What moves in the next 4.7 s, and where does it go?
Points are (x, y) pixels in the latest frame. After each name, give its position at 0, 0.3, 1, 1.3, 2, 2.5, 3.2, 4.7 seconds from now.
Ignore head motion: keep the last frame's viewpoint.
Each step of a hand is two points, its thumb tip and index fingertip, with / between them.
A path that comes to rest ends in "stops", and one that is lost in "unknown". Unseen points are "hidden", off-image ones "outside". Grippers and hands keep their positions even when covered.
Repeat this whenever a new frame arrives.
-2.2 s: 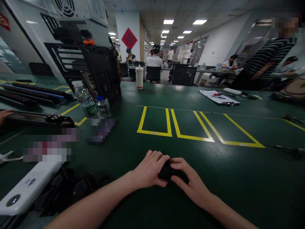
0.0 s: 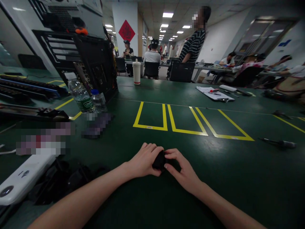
right hand: (168, 165)/(166, 159) (167, 169)/(165, 157) (168, 167)/(166, 157) (168, 170)/(165, 158) (169, 169)/(166, 162) (168, 169)/(165, 161) (164, 167)/(164, 157) (166, 164)/(163, 153)

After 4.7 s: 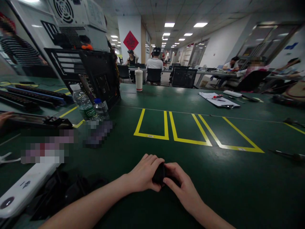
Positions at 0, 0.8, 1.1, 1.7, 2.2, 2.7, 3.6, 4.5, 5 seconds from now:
right hand: (166, 179)/(163, 167) (166, 180)/(165, 169) (168, 184)/(164, 171) (168, 184)/(164, 174) (166, 182)/(164, 170) (168, 181)/(165, 172) (167, 182)/(164, 172) (166, 180)/(163, 170) (165, 184)/(164, 176)

